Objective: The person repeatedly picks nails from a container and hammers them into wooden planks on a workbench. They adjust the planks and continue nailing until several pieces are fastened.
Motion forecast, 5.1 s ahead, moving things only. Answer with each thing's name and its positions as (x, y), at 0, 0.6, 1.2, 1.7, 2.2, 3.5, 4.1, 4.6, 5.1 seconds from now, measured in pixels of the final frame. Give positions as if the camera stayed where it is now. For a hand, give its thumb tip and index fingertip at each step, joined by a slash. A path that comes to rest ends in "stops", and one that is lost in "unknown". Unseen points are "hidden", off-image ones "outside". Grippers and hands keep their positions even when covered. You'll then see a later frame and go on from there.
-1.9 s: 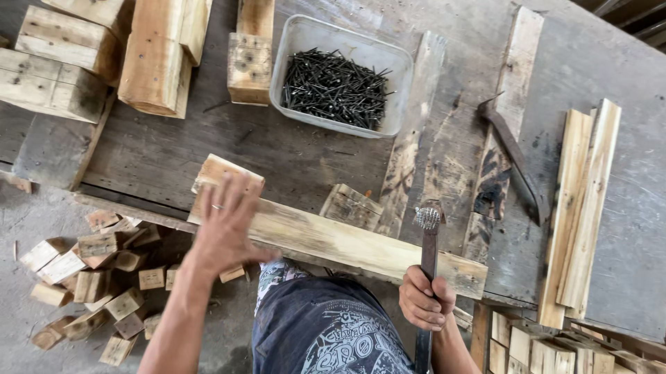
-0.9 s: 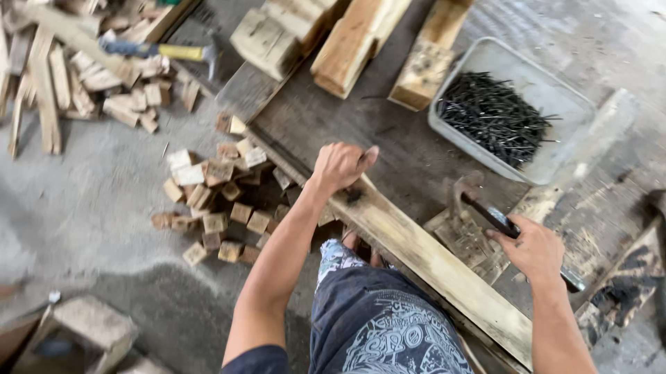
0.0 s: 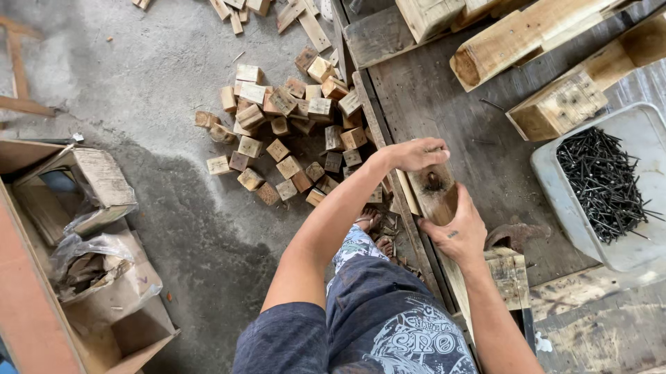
rusty claw hammer: (517, 272) (517, 272) (517, 272) (517, 272) (517, 272) (517, 272) (517, 272) (516, 290) (519, 252)
long pale plank with a dark knot: (463, 286) (475, 284) (470, 286) (423, 309) (391, 296) (446, 302) (452, 297) (452, 297) (448, 290)
small wooden block: (410, 193) (405, 197) (398, 196) (389, 176) hidden hidden (391, 199) (391, 199) hidden
dark steel nail: hidden hidden hidden hidden hidden (610, 184) (483, 325) (363, 194) hidden
left hand: (455, 155)/(449, 152) (451, 151)/(445, 149) (442, 148)/(451, 160) (373, 184)/(372, 166) (359, 186)/(362, 169) (410, 177)/(406, 164) (472, 337)/(477, 332) (375, 191)/(378, 187) (368, 154)/(378, 123)
right hand: (420, 222)/(459, 182) (419, 224)/(461, 185) (414, 222)/(458, 188) (381, 236)/(424, 198) (376, 236)/(411, 206) (615, 172)/(623, 169) (508, 327)/(509, 318) (513, 326)/(528, 292) (472, 279)/(484, 284)

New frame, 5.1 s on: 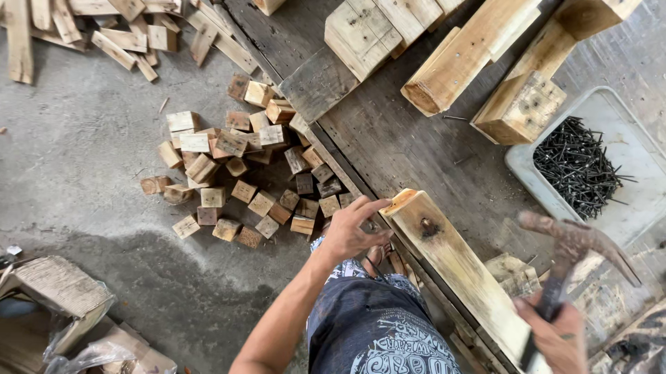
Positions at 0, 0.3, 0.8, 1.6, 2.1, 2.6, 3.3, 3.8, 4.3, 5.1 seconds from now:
rusty claw hammer: (557, 278) (468, 236) (466, 243) (458, 246) (447, 250) (447, 248) (487, 299) (527, 340) (489, 333) (475, 339)
long pale plank with a dark knot: (484, 301) (496, 321) (493, 325) (484, 325) (472, 332) (456, 321) (478, 333) (479, 320) (477, 322) (485, 336)
dark steel nail: hidden hidden hidden hidden (375, 237) (396, 223) (415, 229) (421, 230) (419, 230) (431, 230)
left hand: (389, 233)/(389, 200) (387, 245)/(398, 224) (380, 244)/(395, 232) (374, 240)/(379, 220) (382, 245)/(385, 234) (417, 241)/(410, 235) (417, 241)/(419, 236) (419, 238)/(423, 233) (419, 238)/(424, 235) (400, 206)/(413, 213)
right hand: (516, 305)/(525, 302) (442, 262)/(460, 252) (435, 266)/(457, 256) (431, 269)/(452, 269) (416, 268)/(439, 266) (414, 269)/(435, 264) (448, 304)/(467, 299) (470, 335)/(486, 329) (454, 328)/(473, 328) (443, 346)/(452, 332)

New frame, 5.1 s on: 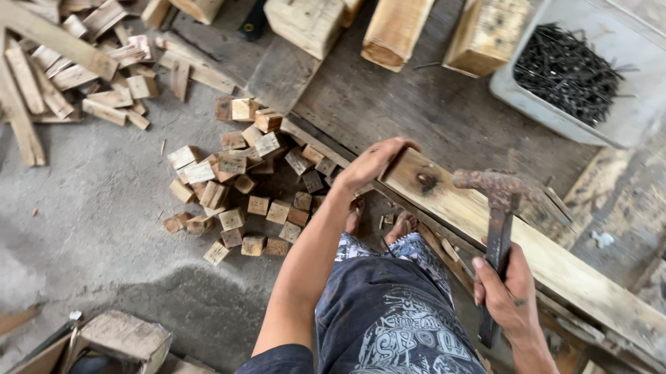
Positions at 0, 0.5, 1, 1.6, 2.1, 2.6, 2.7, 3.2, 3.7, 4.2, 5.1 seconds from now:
rusty claw hammer: (499, 234) (486, 226) (496, 217) (500, 218) (486, 231) (638, 318) (620, 320) outside (504, 268) (453, 292) (539, 196)
long pale plank with a dark knot: (531, 258) (499, 228) (482, 206) (477, 198) (495, 218) (518, 235) (522, 237) (526, 241) (529, 239) (527, 233) (532, 217)
small wooden block: hidden (391, 155) (388, 148) (384, 144) hidden hidden hidden hidden hidden hidden (427, 195)
left hand: (398, 142)/(415, 148) (404, 139)/(417, 130) (384, 179)/(410, 125) (379, 173)/(407, 124) (404, 145)/(409, 133) (414, 148)/(419, 140) (415, 149)/(419, 139) (419, 150)/(423, 140) (417, 151)/(423, 138) (420, 150)/(425, 138) (420, 193)/(420, 130)
right hand: (478, 260)/(483, 246) (469, 251)/(479, 239) (479, 249)/(491, 235) (480, 251)/(489, 236) (468, 255)/(478, 246) (579, 305)/(557, 297) (567, 297)/(558, 285) (609, 306)/(616, 278) (488, 262)/(498, 247) (477, 253)/(485, 254) (522, 222)/(536, 206)

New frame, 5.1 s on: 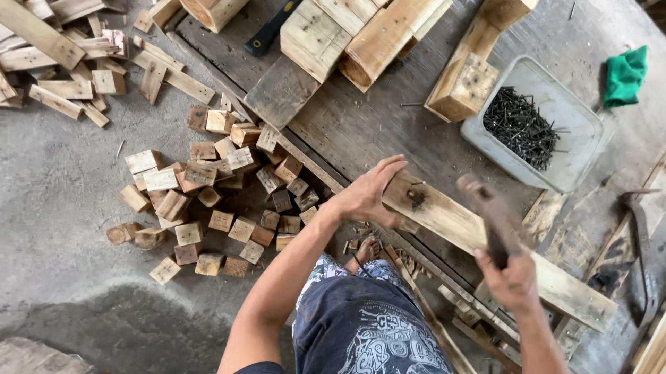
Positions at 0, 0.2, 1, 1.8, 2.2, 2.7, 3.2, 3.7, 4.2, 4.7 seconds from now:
rusty claw hammer: (496, 231) (497, 226) (474, 241) (462, 260) (458, 247) (462, 245) (457, 254) (457, 255) (481, 259) (465, 253)
long pale plank with a dark knot: (494, 247) (493, 250) (479, 266) (482, 280) (455, 257) (452, 249) (456, 269) (464, 272) (481, 281) (489, 280)
small wooden block: (406, 221) (398, 223) hidden hidden (358, 182) (355, 175) (356, 195) hidden hidden hidden
left hand: (400, 219)/(403, 163) (383, 228)/(405, 168) (375, 225)/(398, 181) (360, 224)/(393, 180) (357, 212)/(385, 162) (351, 206)/(376, 146) (355, 218)/(380, 172) (356, 228)/(389, 177) (365, 233)/(389, 182) (367, 229)/(393, 180)
right hand: (482, 253)/(494, 239) (483, 241)/(501, 227) (462, 262)/(481, 251) (453, 278)/(469, 256) (448, 264)/(465, 241) (450, 264)/(470, 250) (446, 274)/(463, 251) (447, 275)/(463, 251) (467, 280)/(485, 267) (447, 282)/(457, 284)

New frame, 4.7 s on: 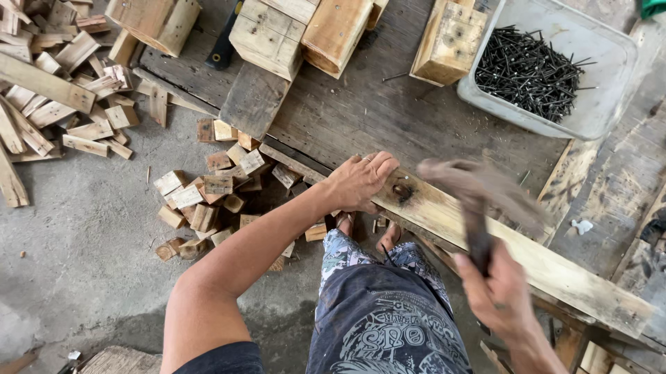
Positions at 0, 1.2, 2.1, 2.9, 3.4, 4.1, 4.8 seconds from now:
rusty claw hammer: (477, 229) (601, 314) (440, 279) (541, 237) (581, 230) (561, 239) (568, 240)
long pale plank with a dark knot: (510, 252) (503, 242) (515, 240) (514, 248) (503, 240) (501, 251) (490, 243)
left hand: (374, 217)/(392, 162) (378, 211)/(398, 160) (378, 208)/(401, 159) (391, 221)/(406, 168) (373, 212)/(392, 168) (361, 210)/(389, 159) (365, 206)/(353, 189)
right hand: (460, 263)/(473, 262) (502, 280)/(534, 269) (462, 282)/(459, 267) (502, 261)/(522, 258) (557, 245)/(574, 250) (545, 257)/(571, 272) (552, 255)/(572, 269)

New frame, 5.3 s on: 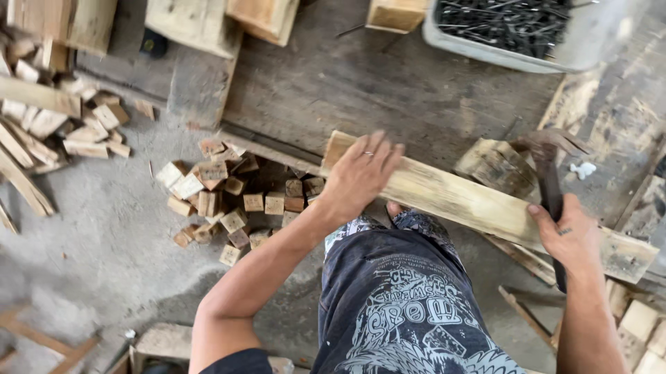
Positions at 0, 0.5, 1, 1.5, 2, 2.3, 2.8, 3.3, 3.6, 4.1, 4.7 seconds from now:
rusty claw hammer: (549, 189) (544, 196) (569, 183) (570, 183) (572, 185) (564, 185) (556, 190) (549, 197) stops
long pale plank with a dark knot: (489, 210) (479, 214) (533, 212) (544, 216) (565, 225) (523, 217) (487, 208) (479, 210) (483, 219) (491, 223) (480, 210)
dark steel nail: hidden hidden hidden hidden hidden (415, 186) (322, 211) (291, 167) (324, 156) (338, 154) (324, 187)
left hand: (388, 196)/(414, 140) (395, 217)/(407, 154) (462, 195)/(430, 134) (561, 3)/(553, 8) (503, 83)/(506, 58) (413, 197)/(410, 181) (325, 216)/(329, 209) (299, 153)/(310, 134) (340, 141)/(360, 141) (354, 146)/(364, 148) (333, 181)/(344, 174)
right hand: (532, 206)/(557, 215) (525, 217)/(546, 220) (554, 206)/(572, 209) (557, 205)/(572, 204) (562, 212)/(576, 203) (548, 211)/(567, 213) (537, 210)/(559, 217) (533, 216)/(555, 222) stops

